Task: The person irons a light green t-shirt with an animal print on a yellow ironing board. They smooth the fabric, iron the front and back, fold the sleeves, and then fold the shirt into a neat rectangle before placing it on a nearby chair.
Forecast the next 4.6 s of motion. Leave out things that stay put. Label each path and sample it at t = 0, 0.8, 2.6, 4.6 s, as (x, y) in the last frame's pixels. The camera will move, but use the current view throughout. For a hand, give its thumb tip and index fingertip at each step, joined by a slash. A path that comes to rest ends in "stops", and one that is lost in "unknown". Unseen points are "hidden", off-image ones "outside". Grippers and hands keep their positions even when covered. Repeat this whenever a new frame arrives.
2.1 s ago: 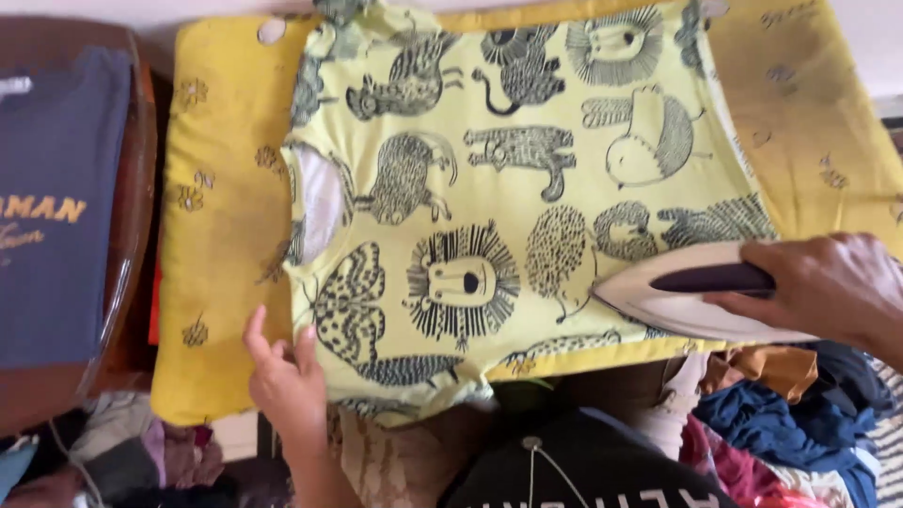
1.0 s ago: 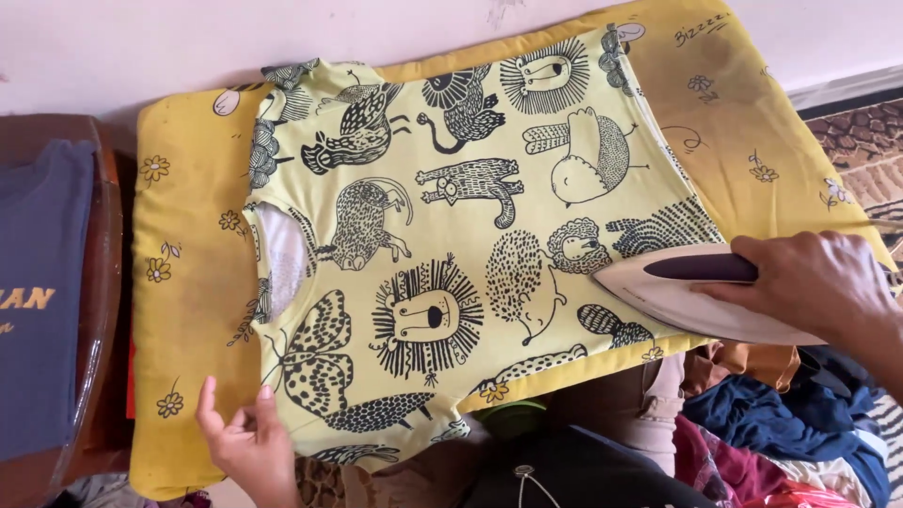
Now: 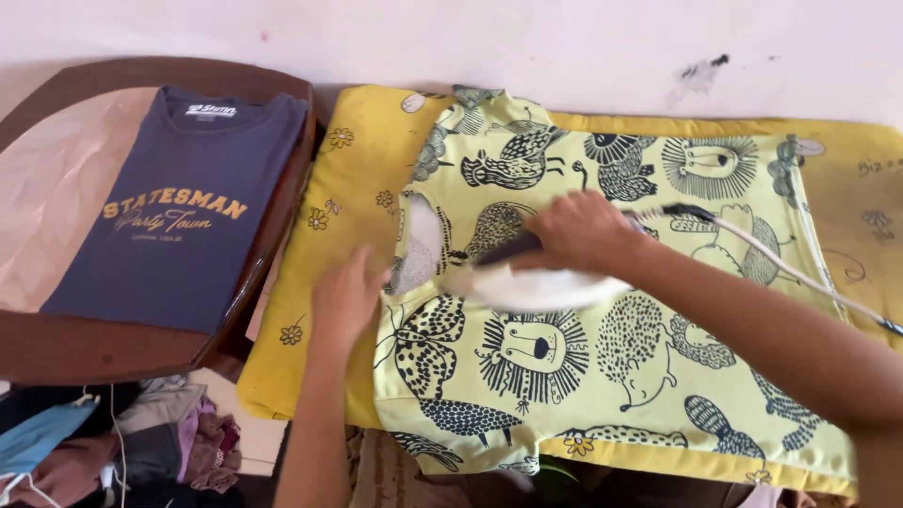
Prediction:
light green animal-print t-shirt: (607, 303) (595, 284) (555, 265) (700, 96)
white and purple electric iron: (536, 271) (516, 187) (851, 373) outside
left hand: (392, 279)/(375, 263) (400, 196)/(396, 203) (373, 190)/(365, 199) (390, 52)/(387, 27)
right hand: (514, 275)/(543, 243) (487, 178)/(515, 152) (877, 331)/outside outside

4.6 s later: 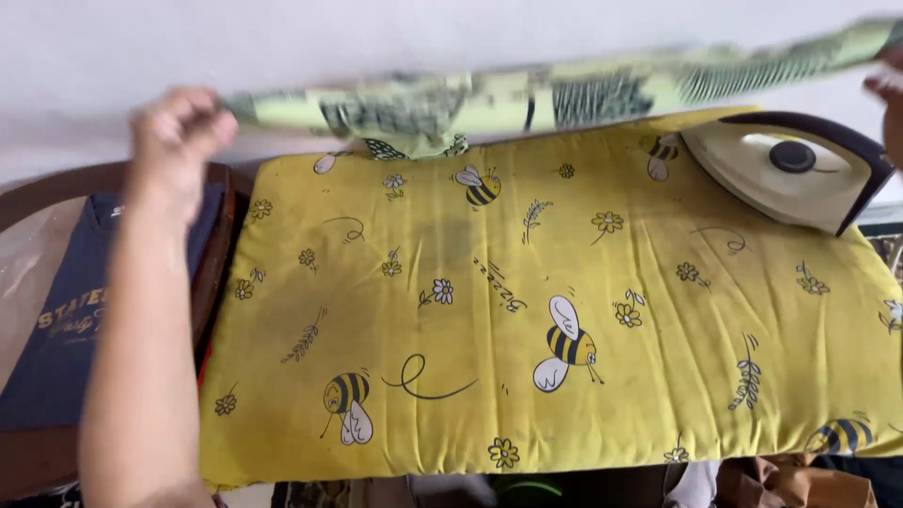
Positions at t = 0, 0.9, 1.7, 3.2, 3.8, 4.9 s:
light green animal-print t-shirt: (543, 96) (529, 277) (523, 235) (496, 280) (506, 285) (506, 290)
white and purple electric iron: (787, 169) (787, 169) (787, 169) (787, 169) (787, 169) (672, 217)
left hand: (232, 124)/(222, 105) (312, 201)/(306, 200) (391, 139)/(371, 123) outside/(344, 466) (345, 343)/(312, 321) (295, 342)/(293, 361)
right hand: (889, 68)/(885, 50) (696, 161)/(683, 160) (642, 122)/(665, 100) (793, 420)/(750, 399) (694, 320)/(735, 287) (642, 210)/(704, 195)

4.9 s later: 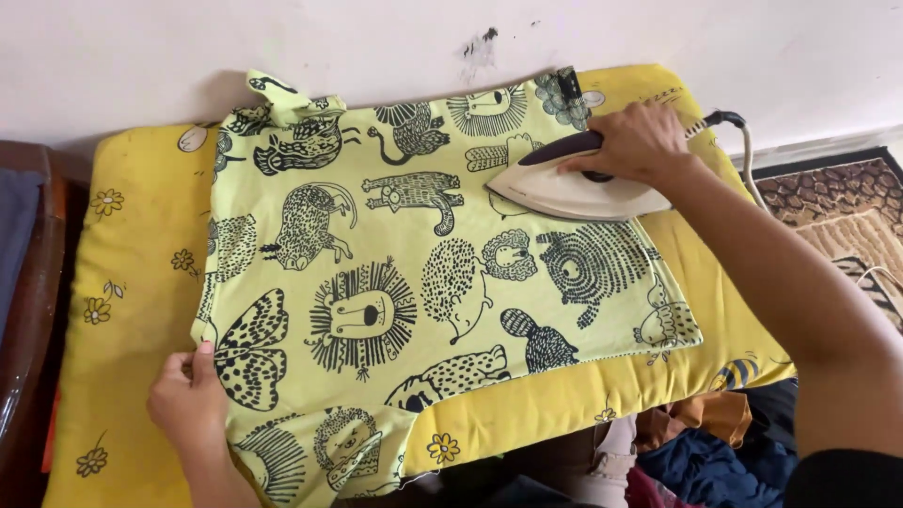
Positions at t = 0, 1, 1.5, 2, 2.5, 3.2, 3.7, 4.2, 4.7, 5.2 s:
light green animal-print t-shirt: (437, 261) (428, 261) (434, 250) (426, 248) (432, 260) (412, 236) (431, 254) (441, 251) (446, 252) (428, 256)
white and purple electric iron: (586, 176) (515, 222) (502, 302) (524, 333) (592, 151) (405, 292) (349, 300) (332, 344) (349, 315) (452, 372)
left hand: (207, 344)/(207, 366) (205, 337)/(209, 354) (209, 343)/(209, 352) (201, 343)/(205, 357) (201, 344)/(210, 362) (193, 338)/(209, 364) (230, 402)/(180, 389) (230, 456)/(127, 426) (222, 456)/(125, 435) (220, 452)/(136, 422)
right hand: (560, 169)/(614, 152) (490, 218)/(524, 192) (477, 316)/(510, 280) (489, 349)/(533, 313) (542, 128)/(601, 130) (329, 313)/(358, 265) (265, 317)/(302, 282) (259, 382)/(286, 347) (286, 335)/(304, 293) (422, 396)/(445, 363)

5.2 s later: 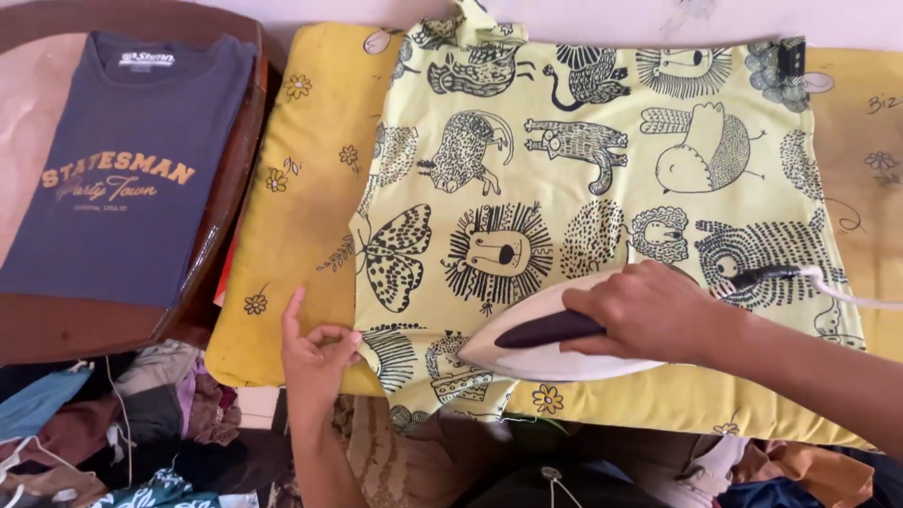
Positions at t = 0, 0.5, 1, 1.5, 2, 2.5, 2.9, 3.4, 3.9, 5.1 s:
white and purple electric iron: (564, 334) (473, 133) (484, 130) (490, 106) (581, 227) (724, 116) (733, 282) (763, 302) stops
left hand: (361, 335)/(299, 288) (361, 333)/(329, 268) (364, 131)/(366, 132) (377, 141)/(372, 147) (379, 141)/(375, 145) (372, 137)/(373, 144) (370, 138)/(367, 143) (334, 192)/(327, 177) (323, 192)/(319, 179) (343, 184)/(339, 174)
right hand: (563, 344)/(593, 320) (440, 103)/(473, 94) (447, 109)/(479, 90) (457, 91)/(480, 62) (557, 227)/(576, 206) (709, 82)/(751, 85) (726, 262)/(750, 253) outside outside unknown

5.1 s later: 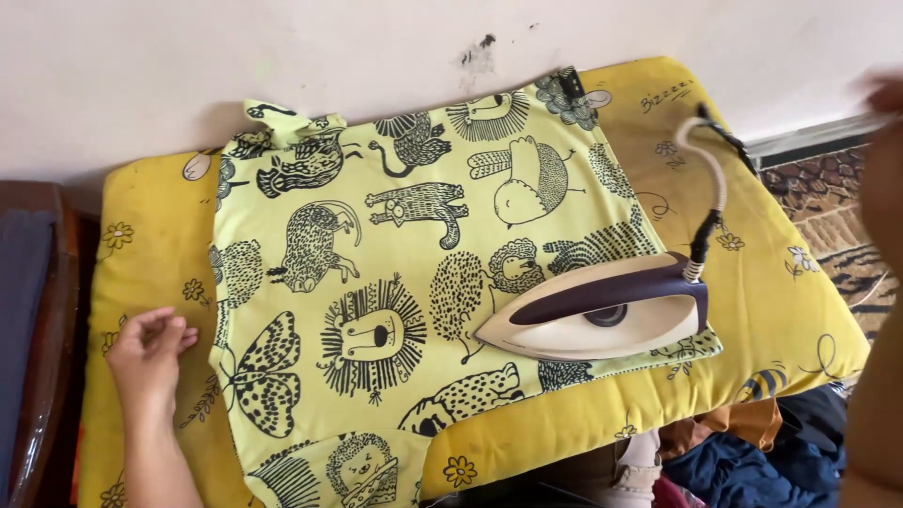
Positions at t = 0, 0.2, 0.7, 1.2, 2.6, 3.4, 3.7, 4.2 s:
light green animal-print t-shirt: (430, 268) (430, 268) (443, 273) (457, 268) (431, 266) stops
white and purple electric iron: (600, 310) (591, 310) (606, 145) (446, 184) (314, 281) (579, 359) (571, 159) (646, 331)
left hand: (181, 320)/(175, 311) (187, 280)/(180, 277) (217, 181)/(214, 198) (221, 184)/(215, 194) (173, 221)/(147, 204) (288, 320)/(260, 288) (282, 325)/(253, 287) (275, 324)/(251, 289)

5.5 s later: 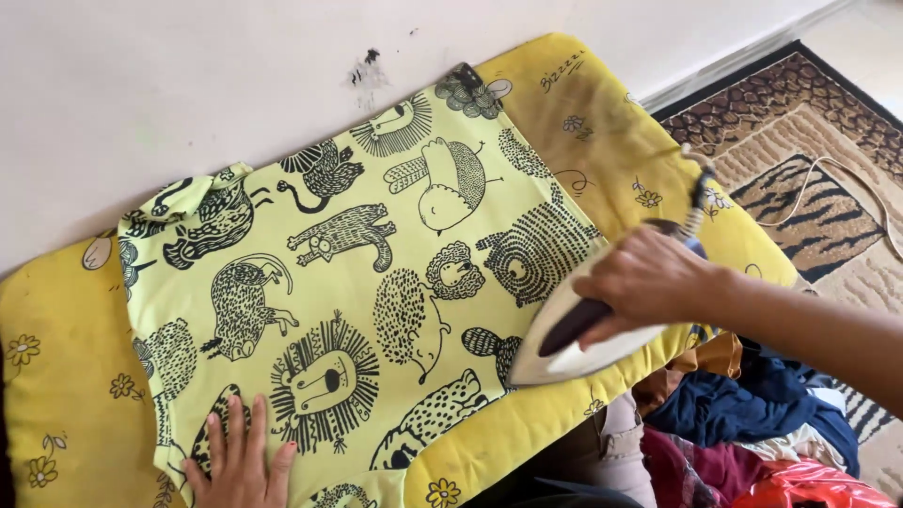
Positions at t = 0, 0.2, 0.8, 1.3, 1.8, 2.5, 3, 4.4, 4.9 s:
light green animal-print t-shirt: (374, 289) (374, 289) (374, 289) (391, 281) (387, 287) (391, 286) (381, 300) (399, 295) (390, 292)
white and purple electric iron: (600, 313) (631, 247) (581, 87) (581, 79) (581, 79) (560, 112) (495, 356) (478, 148) (588, 275)
left hand: (291, 434)/(259, 395) (289, 439)/(258, 398) (272, 488)/(256, 441) outside outside (191, 469)/(197, 499) (161, 493)/outside (172, 495)/outside (174, 489)/outside
right hand: (575, 335)/(601, 294) (603, 245)/(648, 223) (551, 94)/(572, 48) (649, 304)/(639, 295) (664, 298)/(647, 278) (541, 100)/(563, 78) (481, 381)/(492, 329) (444, 136)/(499, 119) (579, 270)/(610, 245)

